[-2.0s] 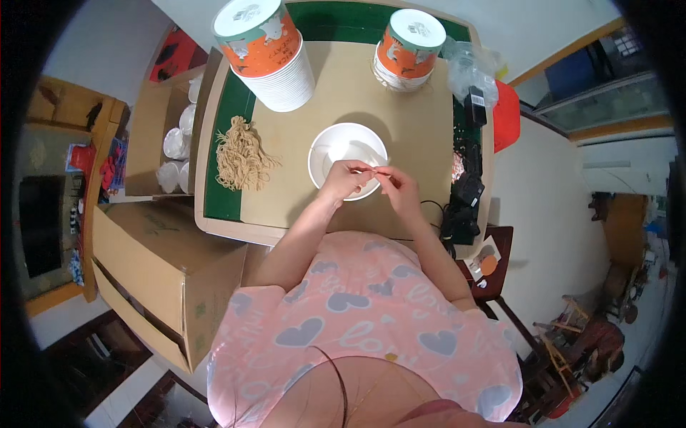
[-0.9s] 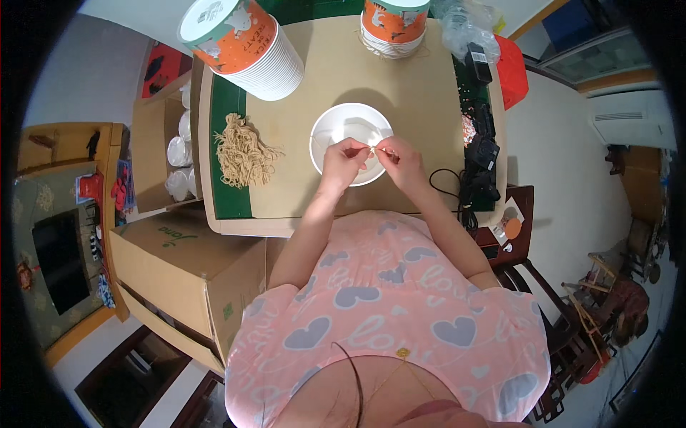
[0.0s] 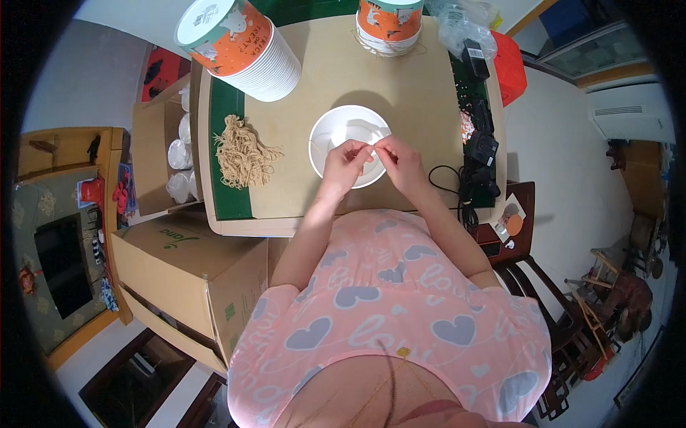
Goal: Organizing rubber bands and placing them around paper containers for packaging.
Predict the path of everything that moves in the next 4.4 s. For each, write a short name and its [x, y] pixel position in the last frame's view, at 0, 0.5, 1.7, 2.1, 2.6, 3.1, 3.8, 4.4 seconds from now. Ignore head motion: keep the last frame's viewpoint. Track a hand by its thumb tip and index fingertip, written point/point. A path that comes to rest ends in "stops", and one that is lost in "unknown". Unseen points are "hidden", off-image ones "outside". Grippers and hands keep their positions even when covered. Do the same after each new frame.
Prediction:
orange and green paper bucket: [349, 141] [350, 141] [356, 143] [363, 172] [370, 173] [370, 161] [369, 98] outside
beige string: [373, 148] [368, 151] [386, 149] [393, 149] [393, 148] [362, 133] hidden hidden
left hand: [369, 149]/[371, 150] [361, 150]/[363, 149] [379, 157]/[376, 160] [388, 154]/[387, 156] [375, 159]/[379, 161] [330, 143]/[331, 136] [330, 94]/[327, 88] [379, 10]/outside
right hand: [381, 150]/[380, 147] [378, 154]/[380, 152] [394, 149]/[395, 144] [399, 152]/[401, 148] [408, 149]/[412, 146] [394, 124]/[394, 120] [423, 93]/[410, 89] outside

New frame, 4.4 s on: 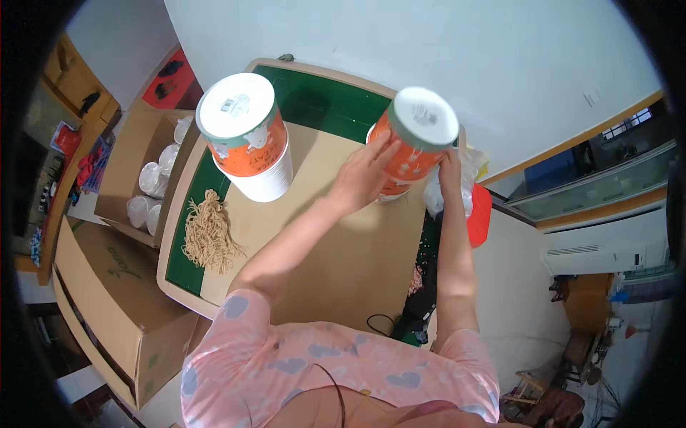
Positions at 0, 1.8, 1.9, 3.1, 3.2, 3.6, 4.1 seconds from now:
orange and green paper bucket: [414, 137] [398, 158] stops
orange and green paper bucket: [242, 125] [260, 104] [260, 101] [339, 268] [331, 261] [320, 272] [320, 270]
left hand: [386, 173]/[399, 141] [253, 129]/[200, 66] [253, 128]/[200, 65] [280, 316]/[276, 302] [270, 305]/[267, 294] [238, 263]/[235, 263] [248, 269]/[241, 266]
right hand: [444, 151]/[441, 137] [288, 159]/[286, 155] [288, 158]/[285, 154] [331, 303]/[322, 294] [322, 299]/[314, 290] [308, 307]/[305, 300] [284, 320]/[280, 317]

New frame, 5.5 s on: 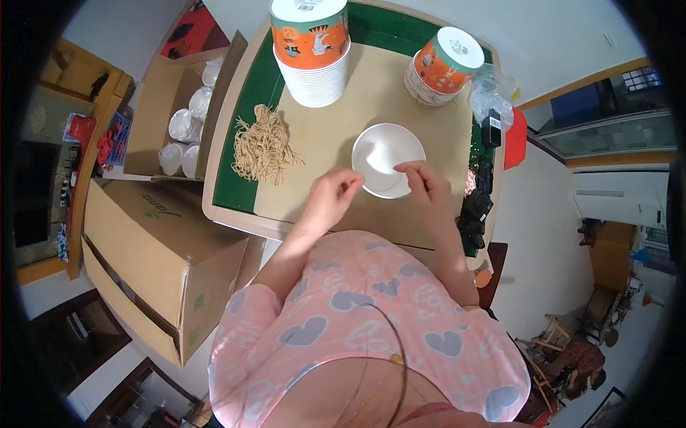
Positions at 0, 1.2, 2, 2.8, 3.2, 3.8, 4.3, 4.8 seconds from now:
orange and green paper bucket: [388, 160] [388, 160] [388, 160] [388, 160] [385, 159] [378, 166] [367, 180] [378, 151]
beige string: [375, 175] [404, 181] [424, 178] [420, 181] [413, 174] [409, 177] [402, 181] [401, 170]
left hand: [357, 185]/[357, 187] [402, 177]/[401, 186] [412, 175]/[411, 171] [411, 173]/[410, 172] [412, 169]/[411, 172] [404, 178]/[402, 170] [398, 176]/[402, 174] [397, 161]/[402, 159]
right hand: [410, 170]/[399, 169] [408, 186]/[408, 184] [430, 181]/[429, 180] [426, 183]/[427, 175] [417, 177]/[421, 155] [407, 184]/[411, 168] [400, 181]/[404, 174] [407, 170]/[405, 165]

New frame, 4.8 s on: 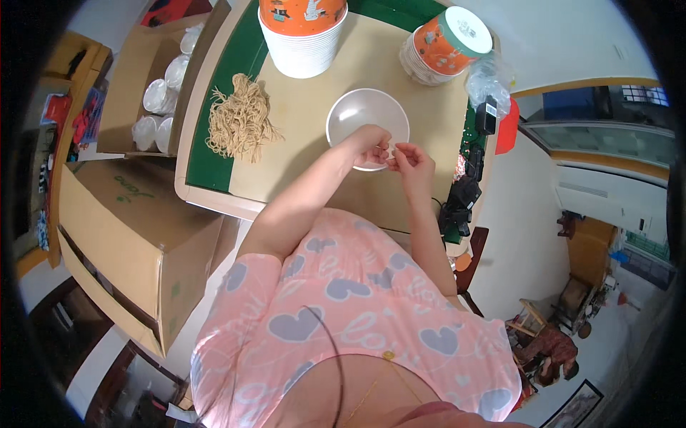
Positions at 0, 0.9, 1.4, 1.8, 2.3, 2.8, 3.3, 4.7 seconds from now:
orange and green paper bucket: [368, 128] [364, 133] [369, 137] [361, 138] [361, 138] [362, 140] [359, 136] [351, 139]
beige string: [391, 151] [402, 151] [399, 145] [403, 150] [406, 150] [386, 156] [397, 152] [391, 154]
left hand: [387, 140]/[392, 138] [396, 149]/[393, 153] [400, 156]/[399, 155] [399, 152]/[399, 152] [400, 154]/[399, 153] [391, 152]/[383, 160] [392, 149]/[389, 153] [387, 154]/[384, 151]
right hand: [397, 151]/[396, 146] [410, 151]/[409, 149] [404, 148]/[405, 146] [413, 145]/[415, 137] [412, 152]/[415, 151] [390, 161]/[393, 158] [401, 155]/[402, 152] [394, 155]/[391, 154]

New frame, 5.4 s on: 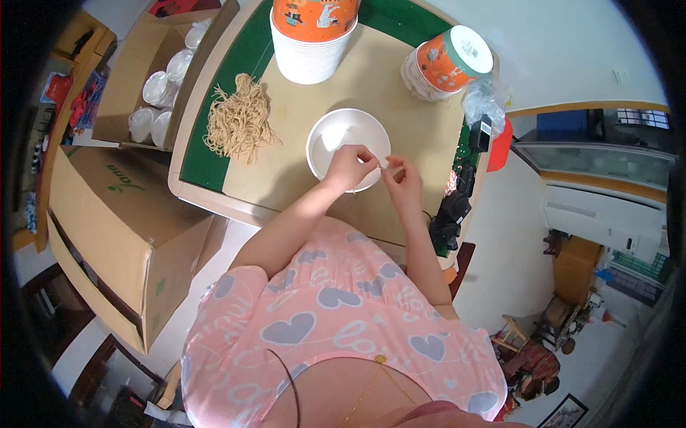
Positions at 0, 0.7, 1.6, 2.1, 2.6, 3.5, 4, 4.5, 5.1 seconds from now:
orange and green paper bucket: [348, 149] [350, 150] [352, 154] [351, 154] [349, 156] [349, 150] [356, 143] [367, 122] [365, 107]
beige string: [382, 167] [373, 163] [375, 168] [371, 163] [374, 162] [391, 172] [399, 176] [378, 124] [366, 102]
left hand: [375, 162]/[371, 160] [369, 161]/[368, 158] [368, 170]/[367, 164] [368, 163]/[367, 158] [371, 156]/[367, 155] [390, 184]/[381, 193] [395, 197]/[388, 206] [349, 153]/[361, 142] [354, 124]/[368, 112]
right hand: [384, 170]/[387, 160] [377, 171]/[382, 156] [380, 171]/[384, 155] [376, 167]/[378, 165] [376, 167]/[377, 165] [392, 171]/[394, 167] [399, 162]/[399, 160] [402, 99]/[403, 95] [351, 163]/[346, 157]

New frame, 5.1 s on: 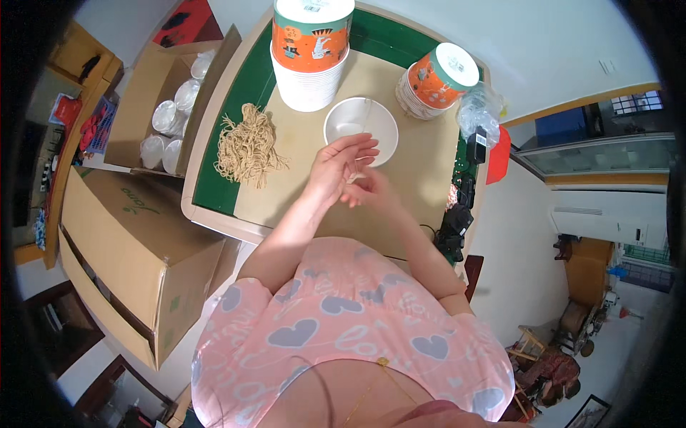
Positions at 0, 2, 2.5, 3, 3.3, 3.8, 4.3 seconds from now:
orange and green paper bucket: [361, 131] [359, 143] [362, 148] [363, 149] [363, 149] [352, 142] [354, 147]
beige string: [362, 126] [366, 179] [367, 180] [372, 182] [378, 194] [375, 165] [376, 178]
left hand: [352, 146]/[364, 135] [363, 170]/[370, 162] [377, 171]/[366, 176] [375, 176]/[371, 176] [379, 179]/[379, 171] [367, 169]/[375, 158] [374, 175]/[379, 170]
right hand: [352, 184]/[347, 178] [374, 175]/[372, 179] [376, 180]/[375, 181] [380, 179]/[380, 179] [390, 179]/[389, 179] [379, 168]/[381, 169] [379, 178]/[381, 178]

